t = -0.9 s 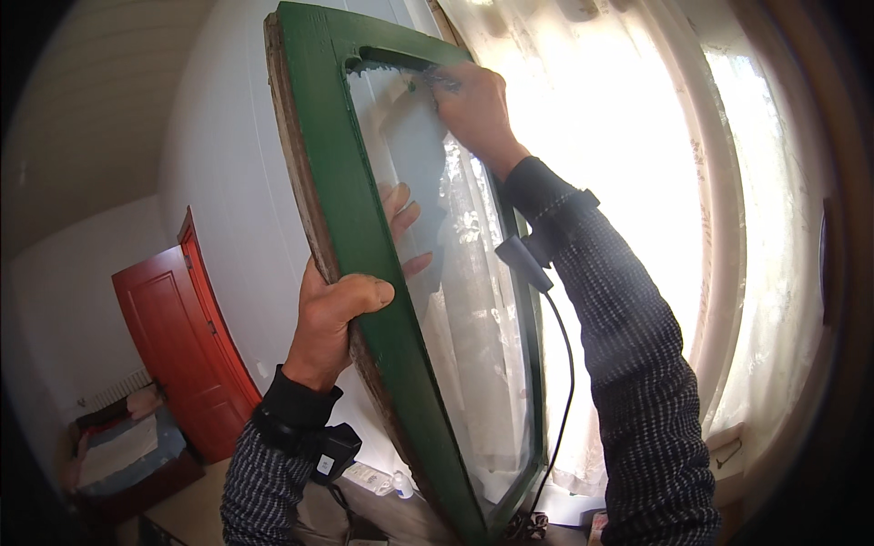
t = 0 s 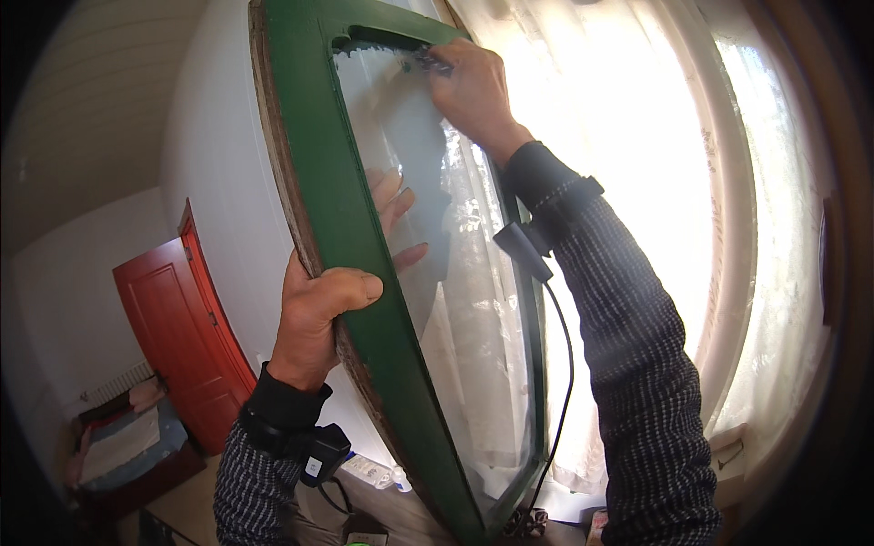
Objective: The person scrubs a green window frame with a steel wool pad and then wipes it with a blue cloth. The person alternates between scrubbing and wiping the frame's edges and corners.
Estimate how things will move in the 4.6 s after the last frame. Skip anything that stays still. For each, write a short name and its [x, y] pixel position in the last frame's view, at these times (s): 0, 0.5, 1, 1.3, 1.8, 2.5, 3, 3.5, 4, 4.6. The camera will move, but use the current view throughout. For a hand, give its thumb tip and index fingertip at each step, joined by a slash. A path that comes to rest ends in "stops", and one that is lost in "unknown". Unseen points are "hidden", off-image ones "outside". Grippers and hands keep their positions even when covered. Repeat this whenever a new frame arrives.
green wooden window frame with glass pane: [426, 259] [424, 256] [434, 268] [443, 267] [437, 263] [432, 262] [427, 260] [421, 257] stops
steel wool pad: [429, 61] [432, 60] [456, 66] [445, 73] [437, 70] [411, 57] [440, 52] [447, 55] [431, 69] [422, 65]
left hand: [369, 287]/[368, 173] [374, 284]/[366, 170] [364, 284]/[366, 173] [365, 283]/[362, 173] [363, 284]/[354, 175] [362, 281]/[357, 175] [364, 272]/[367, 174] stops
right hand: [444, 74]/[435, 58] [441, 70]/[439, 59] [457, 76]/[458, 66] [453, 85]/[445, 71] [435, 80]/[433, 78] [413, 70]/[417, 65] [423, 66]/[429, 61] [424, 65]/[435, 63] [435, 76]/[427, 66] [424, 74]/[417, 64]

